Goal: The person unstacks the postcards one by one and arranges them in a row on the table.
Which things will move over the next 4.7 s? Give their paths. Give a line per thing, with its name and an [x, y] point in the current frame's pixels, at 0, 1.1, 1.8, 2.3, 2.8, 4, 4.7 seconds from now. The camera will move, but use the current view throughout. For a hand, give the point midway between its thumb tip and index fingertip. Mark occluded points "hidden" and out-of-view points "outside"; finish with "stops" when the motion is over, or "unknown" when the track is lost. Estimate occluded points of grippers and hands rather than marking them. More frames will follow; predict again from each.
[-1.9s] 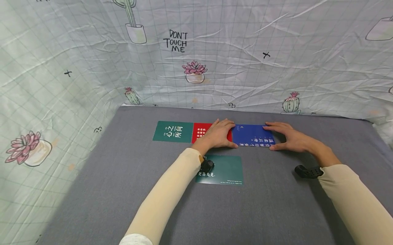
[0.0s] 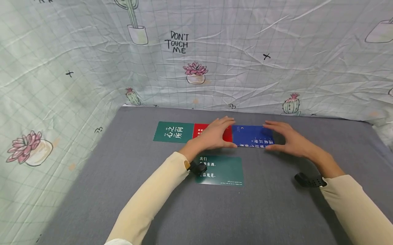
left hand: [235, 134] [207, 160] [204, 169] [202, 170] [202, 169] [203, 169] [205, 164]
right hand: [264, 138] [244, 162] [239, 171] stops

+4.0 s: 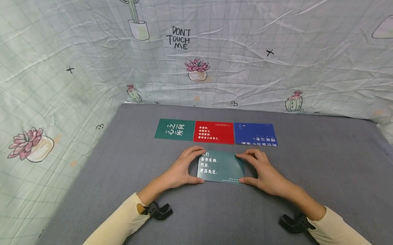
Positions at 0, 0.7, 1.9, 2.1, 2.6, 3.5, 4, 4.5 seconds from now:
dark green postcard with four lines of white text: [220, 167] [224, 163] [252, 151] [258, 148] [272, 145] [291, 138] [293, 136] [293, 136]
left hand: [204, 167] [206, 162] [233, 150] [239, 148] [253, 144] [271, 136] [275, 133] [276, 133]
right hand: [237, 169] [239, 169] [268, 158] [275, 155] [289, 151] [305, 144] [304, 143] [303, 140]

